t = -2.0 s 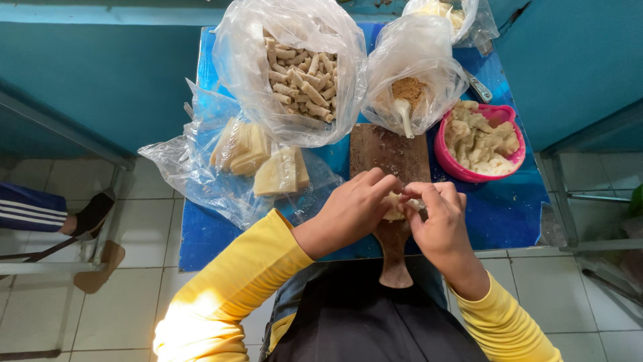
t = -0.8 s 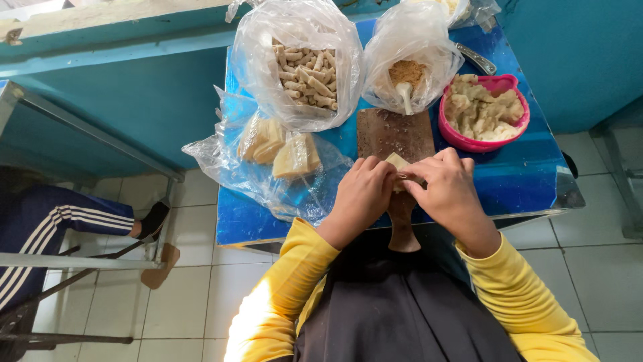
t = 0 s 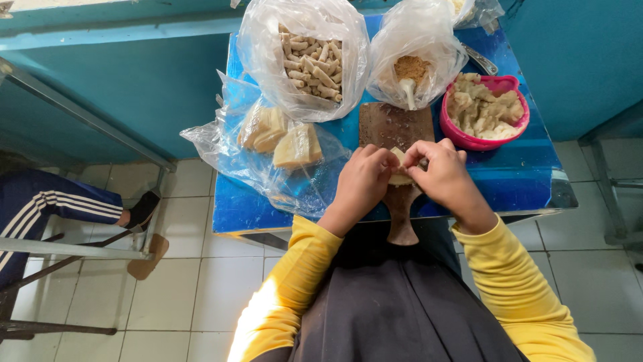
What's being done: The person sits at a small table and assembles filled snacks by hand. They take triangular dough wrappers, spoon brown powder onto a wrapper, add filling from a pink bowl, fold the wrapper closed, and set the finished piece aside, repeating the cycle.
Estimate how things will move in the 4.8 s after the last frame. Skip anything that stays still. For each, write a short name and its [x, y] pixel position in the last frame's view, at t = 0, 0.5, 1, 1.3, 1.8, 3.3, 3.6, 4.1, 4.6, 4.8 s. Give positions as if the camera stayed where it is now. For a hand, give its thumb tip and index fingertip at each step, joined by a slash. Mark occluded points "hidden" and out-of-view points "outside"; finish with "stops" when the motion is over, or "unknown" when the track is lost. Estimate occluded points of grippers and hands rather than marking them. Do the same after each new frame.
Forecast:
triangular dough wrapper: [399, 164] [397, 162] [395, 160] [397, 158] [395, 156] [399, 142] [397, 165] [399, 182] [393, 178] [378, 165]
left hand: [393, 169]/[393, 163] [393, 169]/[389, 166] [385, 161]/[388, 159] [389, 166]/[390, 164] [388, 160]/[391, 160] [390, 163]/[388, 137] [396, 173]/[400, 154] [398, 187]/[400, 173] [393, 180]/[397, 172] [381, 169]/[380, 156]
right hand: [405, 168]/[408, 165] [401, 169]/[401, 166] [400, 163]/[402, 157] [404, 166]/[404, 164] [401, 160]/[402, 156] [411, 146]/[411, 121] [412, 163]/[407, 146] [407, 194]/[398, 175] [421, 190]/[406, 177] [409, 192]/[412, 176]

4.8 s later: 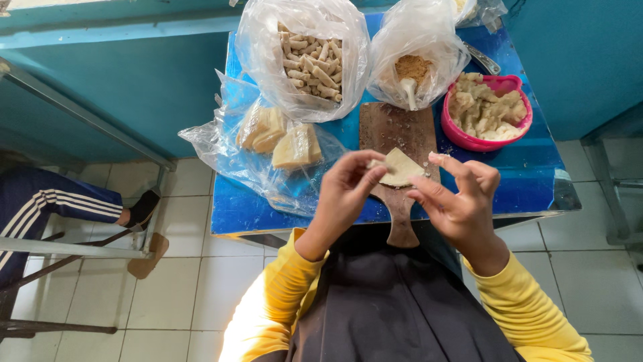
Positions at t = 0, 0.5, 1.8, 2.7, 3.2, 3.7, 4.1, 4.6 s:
left hand: [381, 169]/[380, 155] [336, 108]/[318, 72] [391, 180]/[389, 168] [393, 181]/[390, 175] [391, 181]/[388, 172] stops
right hand: [410, 193]/[412, 177] [463, 149]/[478, 127] [459, 150]/[478, 140] [423, 173]/[393, 155] [429, 169]/[400, 156] [422, 160]/[396, 149] [411, 167]/[390, 154] [422, 169]/[394, 156]

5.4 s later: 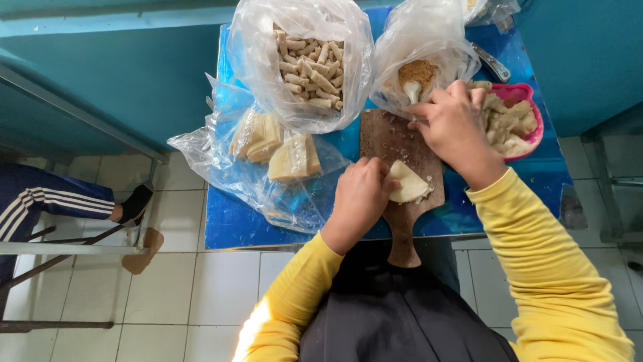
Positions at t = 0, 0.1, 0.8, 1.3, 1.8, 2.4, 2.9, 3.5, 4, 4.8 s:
triangular dough wrapper: [406, 183] [408, 181] [410, 147] [417, 162] [396, 161] stops
white plastic spoon: [413, 94] [415, 85] [424, 59] [432, 77] [442, 129] [413, 170] [427, 99] stops
left hand: [396, 183]/[384, 174] [392, 179]/[389, 171] [397, 155]/[402, 127] [411, 169]/[416, 139] [383, 160]/[381, 131] [373, 172]/[369, 170] [377, 170]/[372, 166] [384, 171]/[382, 162] [390, 177]/[382, 161] [388, 175]/[382, 154]
right hand: [411, 125]/[408, 110] [411, 108]/[411, 101] [439, 57]/[434, 54] [455, 72]/[449, 71] [480, 129]/[471, 124] [461, 186]/[440, 167] [453, 118]/[442, 106] [487, 177]/[499, 147] [488, 169]/[495, 161] [440, 174]/[409, 150]

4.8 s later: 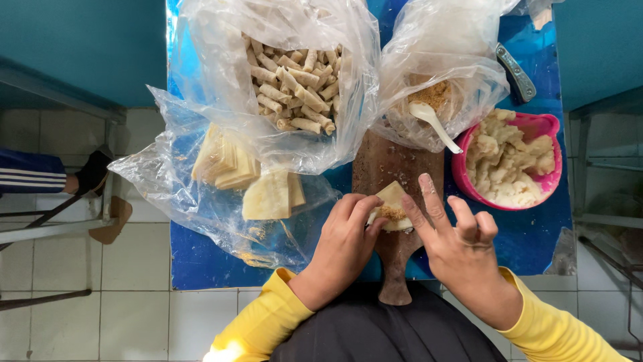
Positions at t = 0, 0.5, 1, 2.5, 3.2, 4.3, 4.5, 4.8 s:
left hand: [383, 222]/[379, 200] [383, 222]/[377, 200] [383, 222]/[378, 200] [382, 223]/[377, 200] [382, 224]/[375, 200] [384, 223]/[377, 197] [391, 229]/[387, 201] [385, 226]/[391, 205]
right hand: [442, 222]/[409, 189] [462, 220]/[422, 196] [455, 210]/[420, 188] [450, 212]/[418, 201] [439, 209]/[398, 192] [418, 235]/[426, 220] [411, 235]/[416, 220] [412, 228]/[419, 215]

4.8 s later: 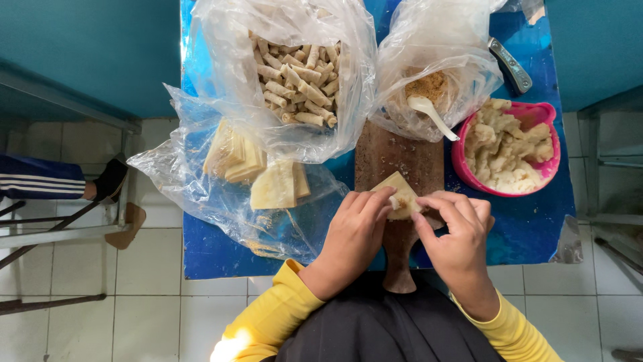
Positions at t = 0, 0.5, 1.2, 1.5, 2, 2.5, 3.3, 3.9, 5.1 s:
left hand: [387, 211]/[393, 190] [398, 218]/[399, 207] [395, 211]/[395, 205] [392, 211]/[388, 206] [384, 213]/[391, 198] [391, 220]/[396, 206] [390, 216]/[394, 203] [386, 201]/[387, 195] [377, 197]/[388, 194]
right hand: [415, 215]/[420, 201] [415, 209]/[421, 192] [427, 209]/[421, 194] [407, 219]/[402, 202] [409, 220]/[402, 203] [404, 205]/[403, 199] [404, 201]/[406, 200] [404, 198]/[412, 200] [404, 199]/[403, 194]

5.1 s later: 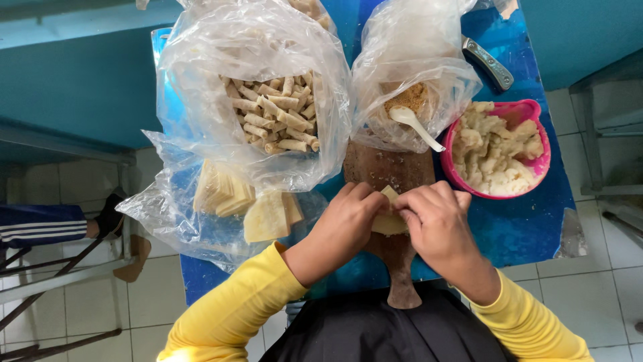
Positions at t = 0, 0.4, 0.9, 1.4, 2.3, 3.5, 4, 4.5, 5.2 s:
triangular dough wrapper: [390, 201] [390, 199] [388, 199] [388, 195] [392, 180] hidden hidden hidden hidden
left hand: [373, 213]/[383, 210] [371, 216]/[382, 208] [369, 215]/[376, 208] [369, 214]/[376, 202] [380, 207]/[382, 171] [378, 215]/[372, 202] [380, 214]/[375, 193] [381, 214]/[375, 195] [373, 216]/[369, 204]
right hand: [401, 212]/[398, 207] [405, 211]/[395, 203] [402, 208]/[394, 201] [400, 204]/[393, 198] [408, 181]/[404, 155] [464, 203]/[482, 187] [478, 200]/[498, 184] [475, 202]/[487, 190] [432, 211]/[398, 184]

